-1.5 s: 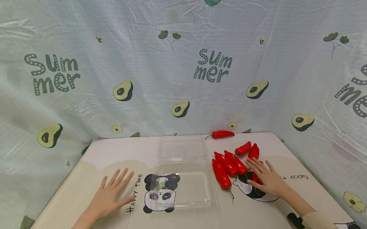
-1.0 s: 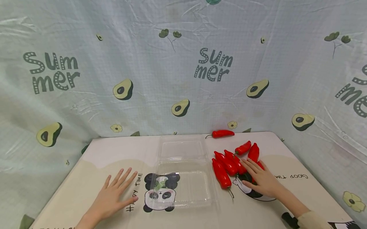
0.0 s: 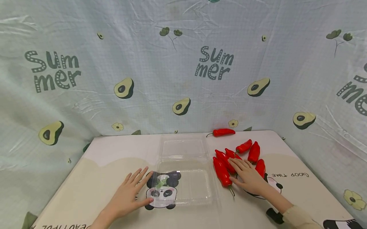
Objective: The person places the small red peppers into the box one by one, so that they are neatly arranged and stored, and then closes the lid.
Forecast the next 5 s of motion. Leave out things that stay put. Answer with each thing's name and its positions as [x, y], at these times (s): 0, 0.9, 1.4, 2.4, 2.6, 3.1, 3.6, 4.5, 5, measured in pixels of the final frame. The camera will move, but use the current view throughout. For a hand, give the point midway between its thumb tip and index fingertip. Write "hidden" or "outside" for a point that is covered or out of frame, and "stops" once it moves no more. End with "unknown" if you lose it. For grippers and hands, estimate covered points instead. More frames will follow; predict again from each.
red pepper: [222, 172] [222, 172] [222, 172] [220, 172] [220, 172] [220, 171] [221, 167] [221, 159] [217, 159]
left hand: [151, 185] [158, 186] [157, 185] stops
right hand: [226, 170] [218, 168] [216, 169] [216, 171] [217, 171] [217, 170] [219, 167] [219, 159] [214, 160]

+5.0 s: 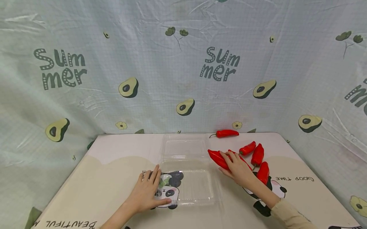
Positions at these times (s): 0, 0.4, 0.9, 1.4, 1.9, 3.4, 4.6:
red pepper: [220, 160] [215, 162] [209, 166] [203, 168] [196, 169] [187, 170] [184, 171]
right hand: [217, 161] [213, 163] [208, 169] [204, 171] [198, 172] [188, 173] [184, 174]

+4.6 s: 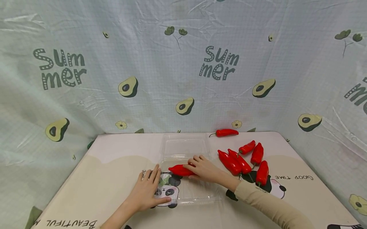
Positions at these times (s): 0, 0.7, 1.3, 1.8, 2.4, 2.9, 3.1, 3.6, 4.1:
right hand: [183, 173] [184, 173] [184, 173] [183, 173] [186, 172] [188, 173] [190, 172] [194, 171] [198, 169]

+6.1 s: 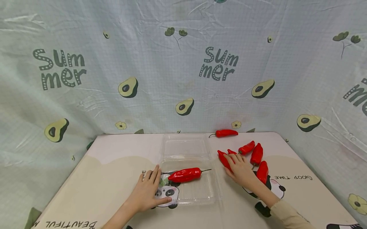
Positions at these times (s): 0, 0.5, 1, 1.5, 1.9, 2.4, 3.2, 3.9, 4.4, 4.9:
right hand: [222, 162] [224, 161] [224, 161] [224, 163] [224, 163] [225, 164] [226, 165] [226, 164] [228, 163] [230, 163]

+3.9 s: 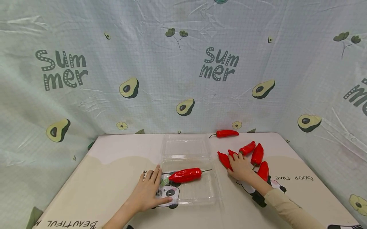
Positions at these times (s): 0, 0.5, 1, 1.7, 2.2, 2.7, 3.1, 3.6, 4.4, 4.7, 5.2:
red pepper: [227, 162] [228, 162] [228, 161] [228, 160] [226, 158] [224, 158] [220, 160] [214, 164] [207, 168] [205, 169] [202, 172]
right hand: [226, 164] [228, 163] [230, 163] [229, 162] [227, 159] [224, 160] [220, 162] [214, 166] [208, 170] [206, 171] [202, 173]

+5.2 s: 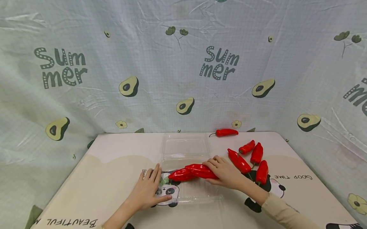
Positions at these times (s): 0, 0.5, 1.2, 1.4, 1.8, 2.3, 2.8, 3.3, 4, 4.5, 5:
red pepper: [201, 171] [197, 174] [193, 177] [191, 179] [187, 181] [186, 181] [184, 182] [183, 182] [184, 180] [184, 180] hidden
right hand: [202, 172] [197, 175] [192, 177] [191, 179] [187, 182] [185, 182] stops

